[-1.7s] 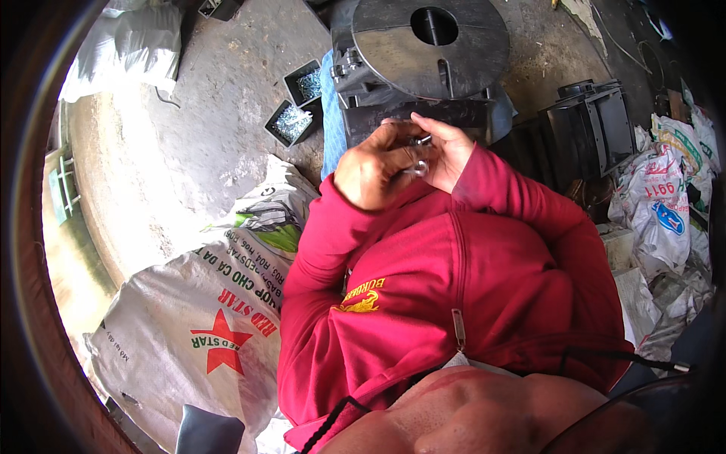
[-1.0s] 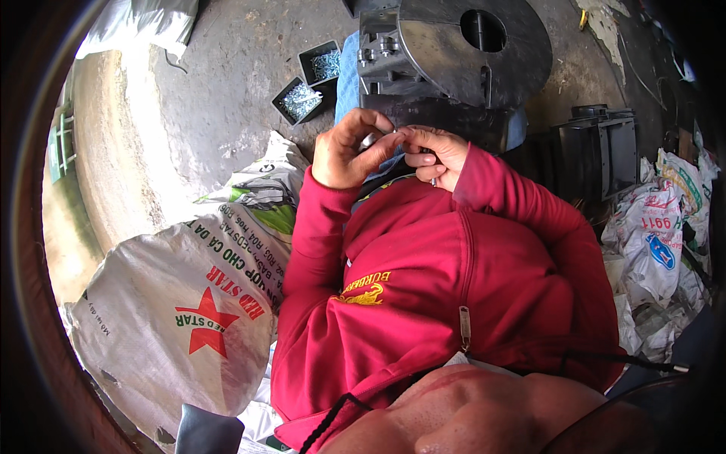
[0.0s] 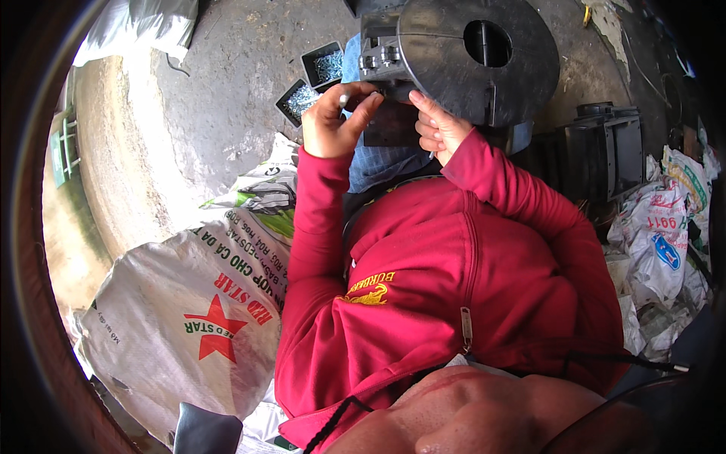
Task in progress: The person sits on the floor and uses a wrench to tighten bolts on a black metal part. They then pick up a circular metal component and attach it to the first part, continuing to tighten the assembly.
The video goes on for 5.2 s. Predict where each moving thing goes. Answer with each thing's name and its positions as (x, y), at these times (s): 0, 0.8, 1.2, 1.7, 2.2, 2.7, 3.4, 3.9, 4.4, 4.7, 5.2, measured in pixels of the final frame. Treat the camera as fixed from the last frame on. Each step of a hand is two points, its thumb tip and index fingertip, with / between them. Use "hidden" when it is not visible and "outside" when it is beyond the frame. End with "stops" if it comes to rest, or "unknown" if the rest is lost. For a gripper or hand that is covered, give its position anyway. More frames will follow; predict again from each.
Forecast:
silver wrench: (344, 101) (312, 129) (333, 148) (349, 106) (361, 96) (341, 98) (425, 153) (484, 142) (464, 125) (446, 123) (477, 115)
black metal assembly with slotted disc: (461, 75) (447, 75) (444, 71) (442, 70) (442, 70) (452, 71) (453, 62) stops
small silver bolt: hidden hidden hidden hidden hidden hidden hidden (503, 160) (511, 121) (515, 103) (503, 100)
left hand: (377, 100)/(369, 90) (322, 125)/(335, 117) (341, 174)/(334, 148) (342, 146)/(342, 111) (346, 133)/(345, 100) (341, 140)/(332, 101) (414, 164)/(418, 153) (479, 159)/(472, 152) (477, 139)/(475, 130) (456, 134)/(458, 126) (458, 141)/(481, 106)
right hand: (417, 94)/(419, 108) (411, 97)/(407, 103) (408, 100)/(393, 98) (408, 103)/(407, 110) (405, 94)/(394, 100) (409, 91)/(406, 101) (439, 101)/(415, 106) (507, 129)/(489, 127) (513, 126)/(512, 115) (512, 110)/(521, 98) (499, 107)/(508, 97)

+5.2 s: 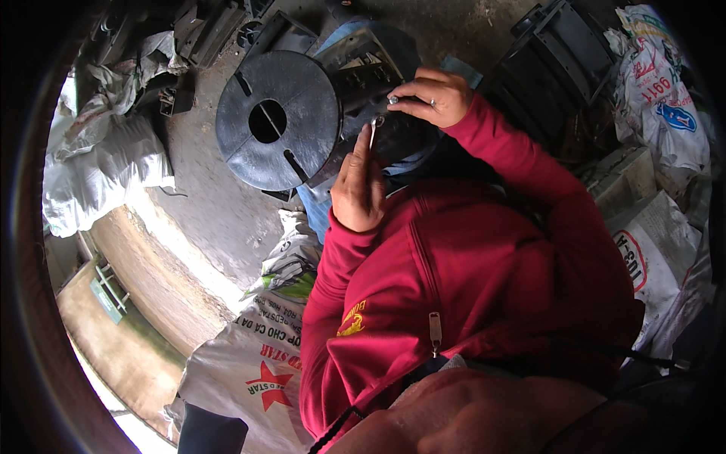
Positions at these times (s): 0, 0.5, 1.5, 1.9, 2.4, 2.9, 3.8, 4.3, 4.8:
silver wrench: (372, 134) (382, 112) (385, 110) (385, 109) (378, 110) (385, 116) (419, 200) (357, 186) (313, 175)
left hand: (375, 164)/(365, 128) (367, 152)/(380, 115) (369, 146)/(383, 110) (368, 145)/(380, 109) (361, 151)/(370, 116) (359, 149)/(376, 114) (410, 191)/(411, 170) (364, 179)/(352, 174) (356, 179)/(351, 162)
right hand: (393, 108)/(392, 95) (393, 110)/(391, 96) (407, 119)/(358, 52) (402, 112)/(367, 63) (401, 111)/(358, 55) (400, 111)/(361, 60) (400, 138)/(379, 161) (378, 139)/(362, 153) (368, 157)/(371, 161)

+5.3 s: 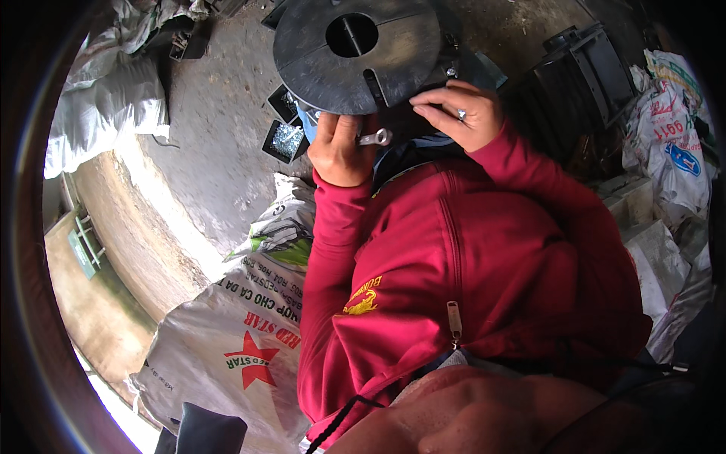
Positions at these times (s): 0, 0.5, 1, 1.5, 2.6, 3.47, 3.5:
silver wrench: (373, 138) (387, 125) (355, 156) (370, 119) hidden hidden hidden
black metal assembly with slotted disc: (365, 68) (365, 68) (365, 68) (365, 68) (365, 68) (351, 65) (352, 65)
left hand: (367, 115)/(359, 99) (371, 104)/(370, 85) (371, 169)/(377, 156) (356, 148)/(357, 117) (349, 144)/(346, 115) (339, 154)/(339, 118) (339, 154)/(339, 118)
right hand: (416, 114)/(413, 103) (392, 99)/(386, 87) (383, 98)/(379, 89) (387, 98)/(381, 87) (377, 96)/(375, 89) (411, 67)/(414, 27) (411, 69)/(416, 30)

